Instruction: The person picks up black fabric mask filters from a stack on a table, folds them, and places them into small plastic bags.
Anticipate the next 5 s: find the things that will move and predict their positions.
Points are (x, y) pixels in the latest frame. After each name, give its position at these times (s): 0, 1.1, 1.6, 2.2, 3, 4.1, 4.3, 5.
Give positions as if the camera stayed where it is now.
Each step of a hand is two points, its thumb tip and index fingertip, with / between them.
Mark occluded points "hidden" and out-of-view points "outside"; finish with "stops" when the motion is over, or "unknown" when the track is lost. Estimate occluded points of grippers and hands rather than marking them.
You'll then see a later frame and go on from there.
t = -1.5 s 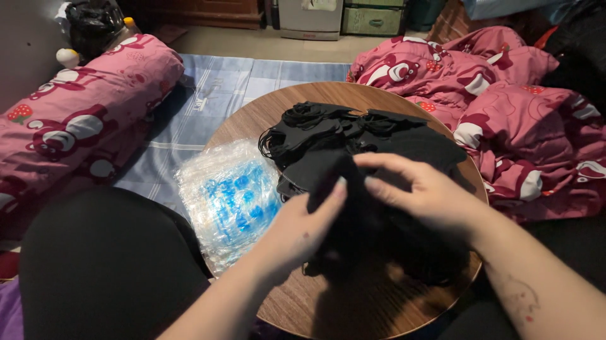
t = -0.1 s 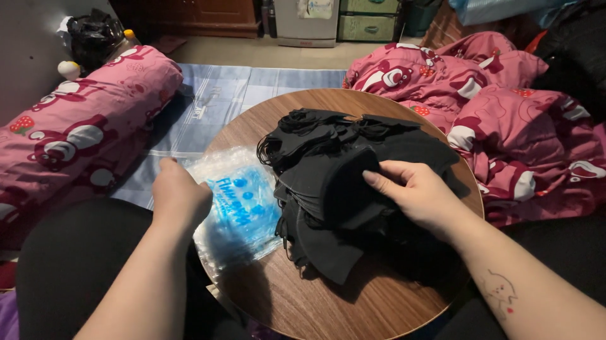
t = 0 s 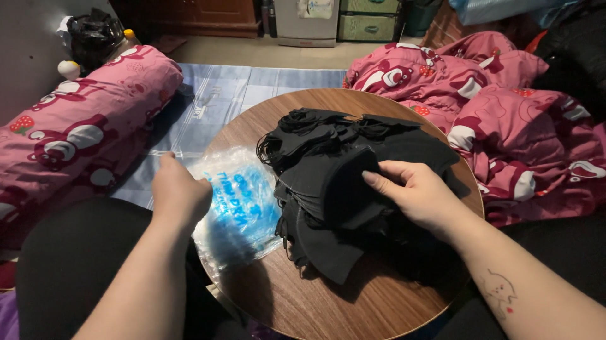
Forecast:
stack of black fabric masks: (352, 191) (361, 173) (369, 181) (352, 198) (351, 215) (369, 225) (369, 226) hidden
clear plastic bag with blue print: (235, 200) (314, 136) (326, 154) (257, 133) (330, 154) (331, 149) (327, 152) (350, 177)
left hand: (204, 182)/(171, 159) (283, 156)/(282, 162) (301, 168)/(303, 176) (216, 137)/(233, 126) (317, 188)/(331, 181) (354, 209)/(366, 180) (358, 209)/(368, 176) (385, 231)/(404, 208)
right hand: (366, 177)/(358, 175) (383, 145)/(357, 152) (381, 158)/(376, 174) (368, 182)/(364, 178) (361, 213)/(337, 184) (378, 169)/(365, 177) (371, 166)/(356, 175) (369, 186)/(357, 183)

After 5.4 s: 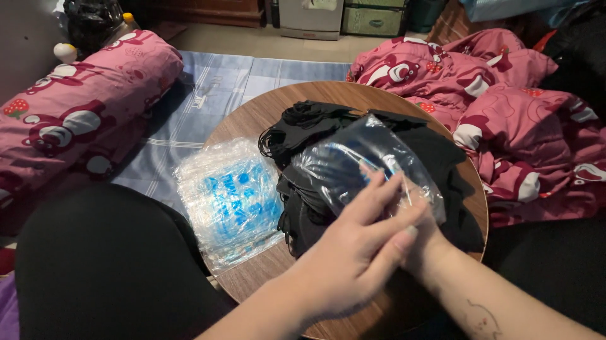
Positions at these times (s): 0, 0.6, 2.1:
stack of black fabric masks: hidden (367, 205) (375, 193)
clear plastic bag with blue print: (369, 170) (380, 195) (368, 179)
left hand: (404, 239)/(429, 210) (315, 169)/(312, 177) (357, 197)/(350, 200)
right hand: (384, 186)/(372, 181) (351, 186)/(357, 182) (405, 134)/(383, 148)

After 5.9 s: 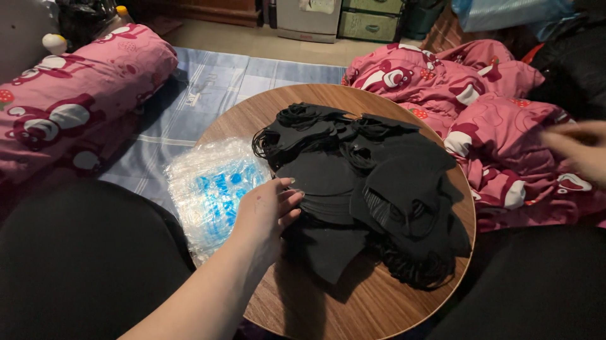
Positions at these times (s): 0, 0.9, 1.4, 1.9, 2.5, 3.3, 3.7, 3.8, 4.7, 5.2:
stack of black fabric masks: (412, 156) (415, 157) (347, 203) (338, 197) (330, 190) (320, 187) (337, 193) (339, 194) (335, 190) (318, 184)
black fabric mask: hidden hidden hidden hidden (418, 161) (362, 175) (343, 189) (343, 192) hidden hidden
left hand: (280, 182)/(290, 182) (278, 174)/(289, 174) (343, 192)/(343, 222) (326, 182)/(346, 202) (316, 172)/(337, 195) (330, 171)/(351, 197) (301, 160)/(355, 189) (313, 161)/(355, 197) (321, 173)/(334, 202) (305, 170)/(320, 190)
right hand: (524, 138)/(533, 130) (440, 149)/(445, 147) (359, 180)/(352, 176) (397, 163)/(401, 155) (415, 179)/(451, 157) (376, 163)/(374, 147) (358, 172)/(356, 158) (355, 175)/(353, 160) (360, 195)/(361, 157) (421, 174)/(454, 149)

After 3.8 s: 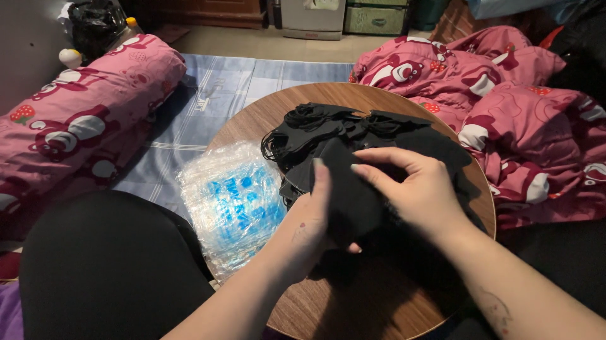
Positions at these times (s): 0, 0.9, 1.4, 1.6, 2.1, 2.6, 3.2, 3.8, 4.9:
stack of black fabric masks: (345, 194) (342, 190) (324, 184) (327, 187) (329, 189) (332, 189) (333, 189) (332, 188) (347, 197)
black fabric mask: hidden hidden (431, 156) (430, 156) (425, 161) (435, 145) (423, 157) (427, 139) (353, 192)
left hand: (318, 161)/(363, 196) (328, 173)/(343, 202) (311, 170)/(328, 190) (317, 174)/(333, 197) (321, 177)/(334, 199) (322, 177)/(337, 199) (323, 177)/(336, 200) (323, 174)/(336, 197) (356, 186)/(354, 204)
right hand: (362, 174)/(360, 158) (368, 194)/(368, 155) (433, 170)/(467, 142) (428, 176)/(464, 150) (440, 171)/(450, 155) (452, 140)/(482, 124) (439, 154)/(465, 133) (455, 121)/(453, 119) (362, 166)/(354, 150)

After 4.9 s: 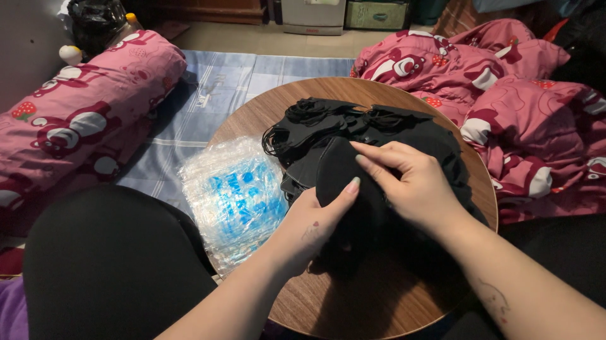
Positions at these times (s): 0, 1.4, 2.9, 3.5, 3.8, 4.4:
stack of black fabric masks: (348, 194) (346, 192) (329, 187) (349, 195) (353, 198) (344, 192)
black fabric mask: hidden (425, 152) (429, 144) (359, 191) (358, 195) hidden
left hand: (357, 182)/(355, 201) (352, 193)/(355, 224) (317, 167)/(338, 192) (350, 183)/(364, 209) (354, 186)/(364, 211) (350, 195)/(356, 212)
right hand: (363, 162)/(356, 147) (348, 192)/(332, 165) (452, 125)/(443, 126) (367, 173)/(358, 153) (364, 175)/(354, 159) (356, 179)/(349, 138)

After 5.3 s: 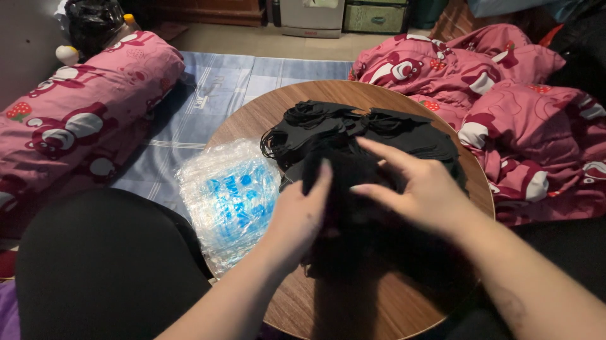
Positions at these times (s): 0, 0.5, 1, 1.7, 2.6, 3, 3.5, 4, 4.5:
stack of black fabric masks: (341, 189) (319, 184) (321, 185) (321, 186) (353, 194) (355, 196) (358, 199) (350, 189) (348, 190)
left hand: (323, 165)/(332, 194) (304, 160)/(322, 179) (306, 162)/(326, 180) (308, 161)/(329, 182) (357, 183)/(370, 203) (360, 194)/(363, 223) (351, 195)/(355, 224) (353, 206)/(353, 215) (343, 203)/(347, 212)
right hand: (370, 192)/(366, 143) (444, 219)/(459, 188) (441, 217)/(467, 201) (440, 207)/(458, 196) (366, 171)/(357, 150) (366, 172)/(356, 153) (363, 173)/(354, 155) (339, 183)/(346, 163) (337, 186)/(343, 162)

